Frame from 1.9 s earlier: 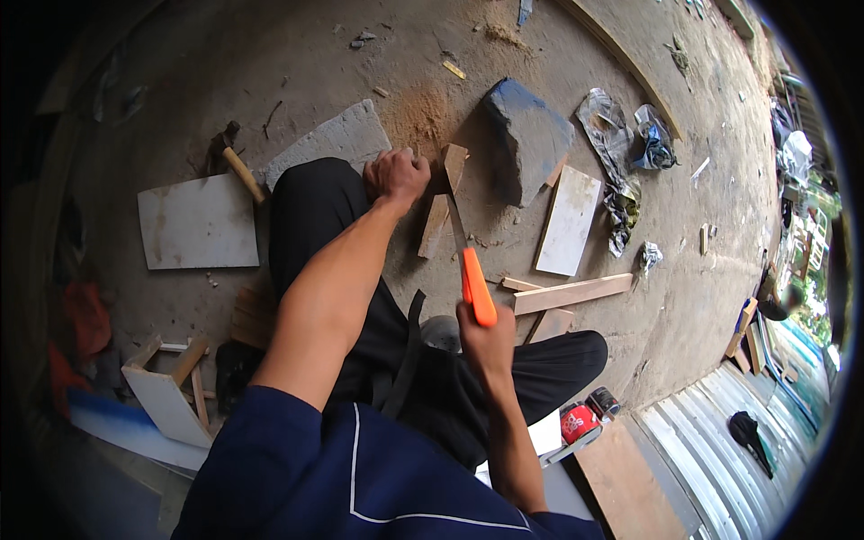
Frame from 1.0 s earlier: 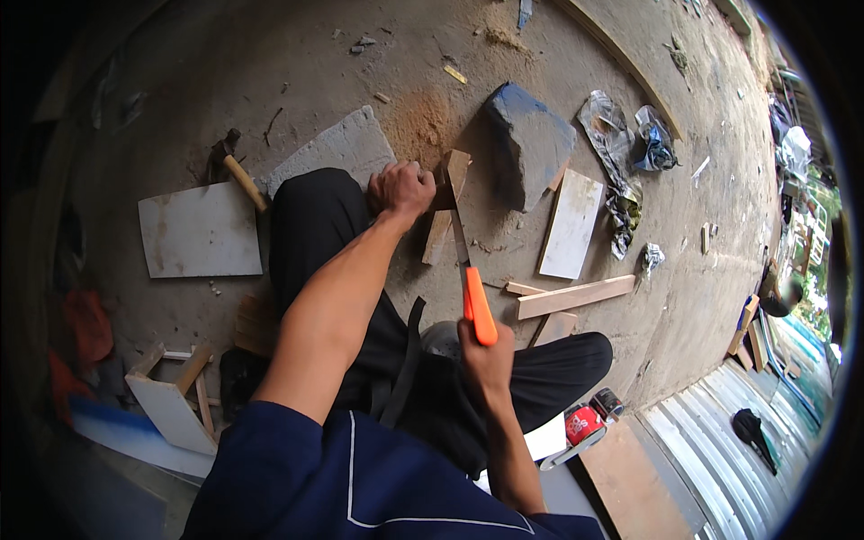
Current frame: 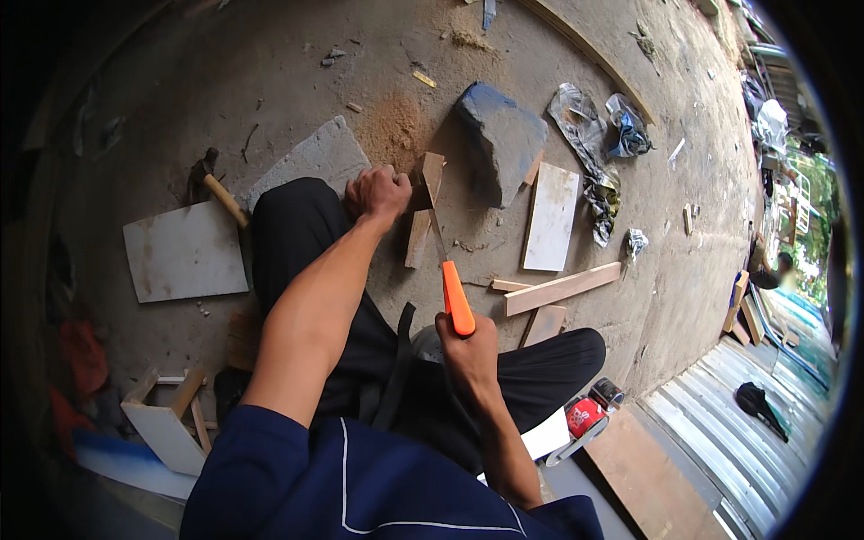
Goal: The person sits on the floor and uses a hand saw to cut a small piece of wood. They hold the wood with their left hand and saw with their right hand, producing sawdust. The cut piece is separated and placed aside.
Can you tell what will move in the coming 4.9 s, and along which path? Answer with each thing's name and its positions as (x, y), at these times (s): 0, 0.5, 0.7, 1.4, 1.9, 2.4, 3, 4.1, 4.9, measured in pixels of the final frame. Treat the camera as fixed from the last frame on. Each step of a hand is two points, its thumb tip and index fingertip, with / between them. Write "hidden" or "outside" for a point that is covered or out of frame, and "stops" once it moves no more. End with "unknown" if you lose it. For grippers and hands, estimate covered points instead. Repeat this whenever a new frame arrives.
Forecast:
hand saw with orange handle: (448, 267) (467, 273) (488, 353) (450, 264) (534, 385) (579, 456) (551, 409) (584, 417) (615, 457)
brown wooden plank with notched end: (416, 197) (421, 187) (418, 196) (419, 192) (433, 212) (418, 231) (406, 196) (373, 233) (414, 242)
left hand: (397, 176)/(392, 182) (403, 170)/(396, 178) (402, 184)/(396, 190) (396, 185)/(388, 189) (468, 264)/(456, 265) (489, 385)/(480, 334) (445, 323)/(428, 240) (539, 329)/(529, 320) (566, 407)/(557, 393)
right hand: (445, 320)/(454, 329) (463, 331)/(470, 336) (482, 400)/(487, 398) (449, 318)/(457, 325) (523, 421)/(524, 420) (568, 477)/(566, 471) (539, 439)/(538, 437) (570, 455)/(569, 452) (600, 482)/(598, 476)

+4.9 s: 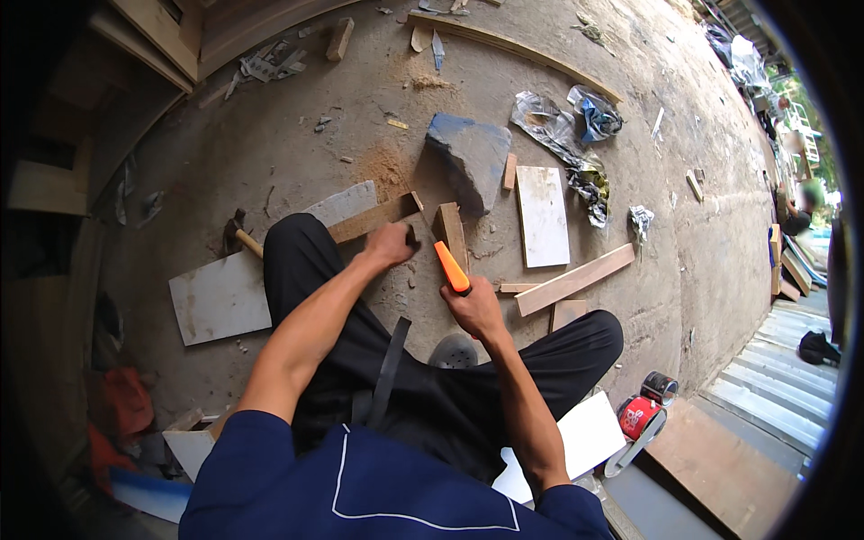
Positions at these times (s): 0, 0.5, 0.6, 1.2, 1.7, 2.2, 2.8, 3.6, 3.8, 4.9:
hand saw with orange handle: (440, 248) (447, 290) (456, 303) (465, 338) (431, 230) (378, 108) (256, 123) (375, 94) (390, 84) (323, 138)
brown wooden plank with notched end: (371, 220) (371, 220) (371, 220) (406, 231) (406, 214) (395, 190) (372, 196) (398, 190) (398, 186) (386, 196)
left hand: (420, 249)/(411, 241) (427, 283)/(417, 280) (425, 288)/(414, 282) (412, 271)/(397, 263) (402, 166)/(397, 177) (363, 106)/(361, 120) (293, 120)/(294, 133) (364, 105)/(363, 115) (369, 96)/(368, 106) (328, 133)/(329, 143)
right hand: (443, 288)/(454, 294) (454, 324)/(460, 325) (460, 337)/(466, 337) (465, 373)/(472, 371) (430, 270)/(442, 281) (364, 142)/(383, 159) (239, 149)/(257, 161) (369, 110)/(380, 122) (385, 96)/(395, 107) (316, 167)/(329, 177)

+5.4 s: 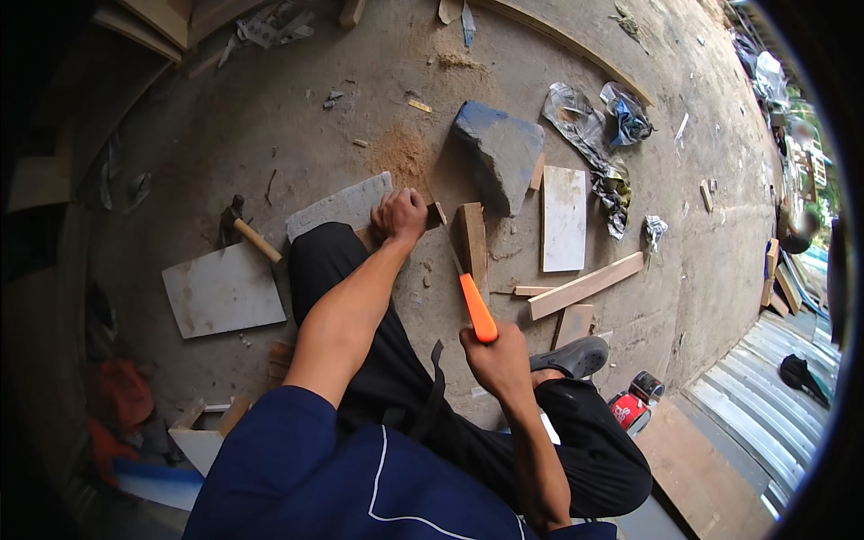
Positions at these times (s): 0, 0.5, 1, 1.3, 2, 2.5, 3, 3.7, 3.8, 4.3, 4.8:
hand saw with orange handle: (467, 281) (511, 298) (464, 213) (529, 192) (429, 126) (473, 209) (590, 380) (757, 386) (703, 428) (743, 491) (729, 505)
brown wooden plank with notched end: (429, 217) (446, 203) (423, 176) (459, 146) (410, 126) (426, 167) (437, 173) (532, 208) (525, 234) (585, 259) (581, 267)
left hand: (413, 193)/(411, 203) (429, 178)/(426, 189) (408, 152)/(406, 162) (441, 123)/(438, 134) (395, 107)/(392, 119) (408, 137)/(406, 149) (410, 132)/(407, 150) (506, 158)/(494, 174) (504, 190)/(492, 203) (569, 209)/(552, 222) (567, 216)/(548, 229)
right hand: (465, 331)/(480, 342) (507, 340)/(513, 346) (468, 259)/(477, 271) (526, 220)/(532, 231) (431, 164)/(442, 177) (477, 262)/(487, 274) (584, 502)/(580, 484) (727, 506)/(704, 489) (676, 516)/(663, 499) outside/(703, 539) outside

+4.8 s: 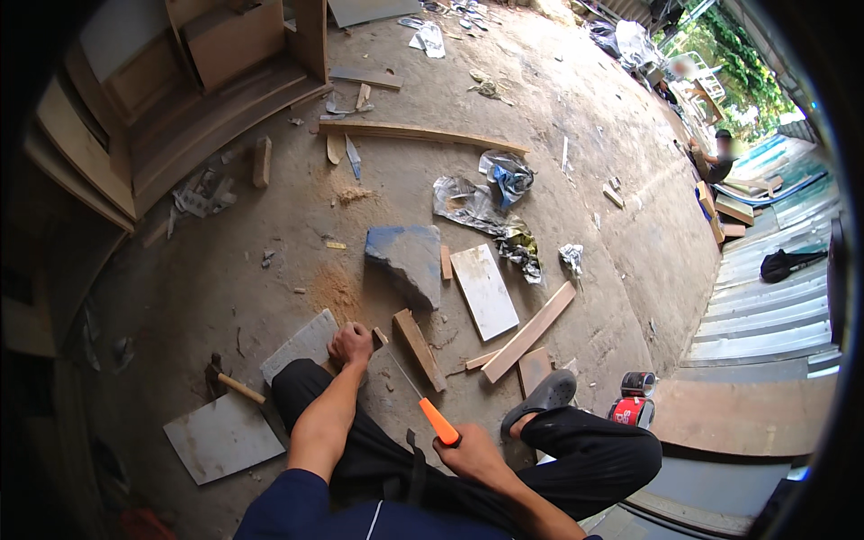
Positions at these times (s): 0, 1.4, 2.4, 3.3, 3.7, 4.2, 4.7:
hand saw with orange handle: (424, 404) (357, 422) (391, 412) (386, 389) (396, 379) (433, 424) (581, 456)
brown wooden plank with notched end: (375, 339) (347, 368) (364, 363) (367, 359) (372, 348) (394, 378) (454, 417)
left hand: (356, 323)/(356, 329) (328, 349)/(329, 355) (346, 352)/(347, 356) (356, 355)/(354, 358) (359, 340)/(357, 344) (384, 369)/(382, 373) (453, 409)/(443, 409)
right hand: (428, 437)/(436, 437) (363, 455)/(374, 453) (396, 436)/(407, 438) (393, 411)/(400, 412) (403, 402)/(410, 406) (443, 448)/(448, 446) (582, 477)/(581, 478)

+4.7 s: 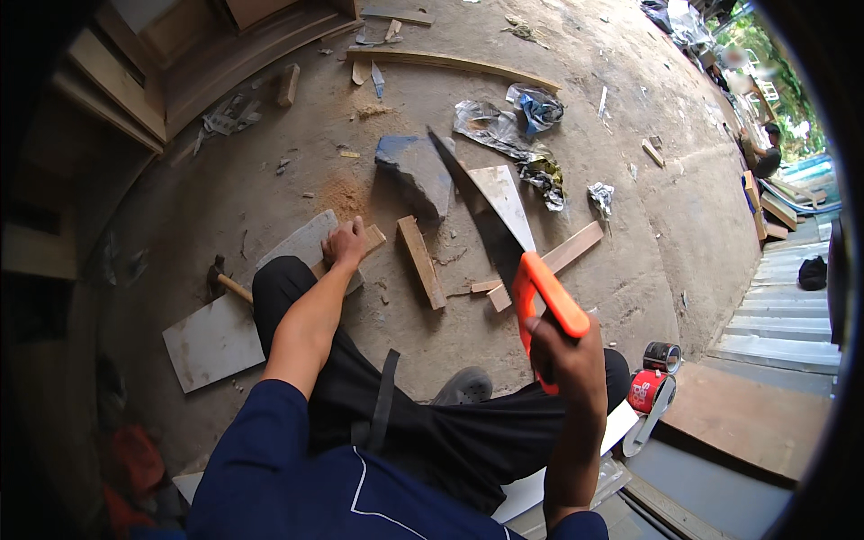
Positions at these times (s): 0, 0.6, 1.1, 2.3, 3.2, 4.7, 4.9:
hand saw with orange handle: (524, 259) (471, 270) (420, 276) (393, 203) (337, 190) (298, 232) (295, 227)
brown wooden plank with notched end: (367, 240) (327, 280) (304, 265) (369, 191) (329, 189) (295, 213) (287, 209)
left hand: (362, 221)/(356, 230) (381, 262)/(366, 241) (352, 241)/(344, 233) (359, 176)/(358, 188) (318, 177)/(318, 186) (281, 203)/(284, 211) (275, 200)/(278, 207)
right hand: (526, 322)/(530, 333) (474, 304)/(482, 319) (422, 320)/(430, 321) (397, 221)/(402, 224) (338, 206)/(343, 209) (295, 251)/(302, 255) (294, 248)/(299, 252)

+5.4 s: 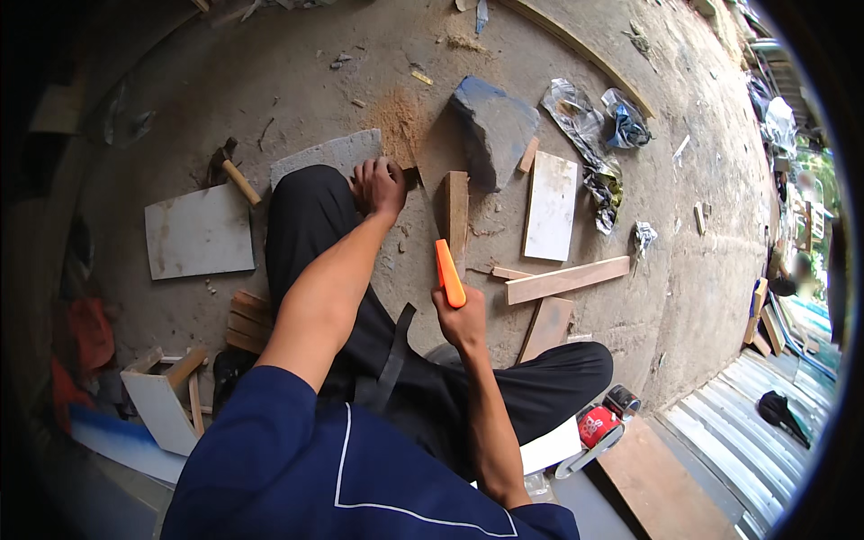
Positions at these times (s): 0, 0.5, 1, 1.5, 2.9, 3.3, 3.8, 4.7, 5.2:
hand saw with orange handle: (441, 247) (506, 312) (415, 158) (403, 135) (430, 173) (403, 135) (382, 176) (396, 182) (388, 175)
brown wooden plank with notched end: (409, 180) (454, 215) (391, 132) (379, 118) (401, 136) (388, 129) (370, 143) stops
left hand: (387, 163)/(383, 169) (437, 191)/(425, 197) (373, 109)/(371, 120) (362, 101)/(361, 111) (386, 115)/(384, 126) (372, 107)/(370, 119) (355, 118)/(355, 130) stops
right hand: (434, 292)/(441, 299) (495, 358)/(499, 360) (415, 208)/(425, 219) (400, 173)/(408, 185) (425, 205)/(432, 216) (398, 172)/(405, 182) (375, 214)/(384, 224) (391, 218)/(399, 226) (383, 209)/(391, 218)

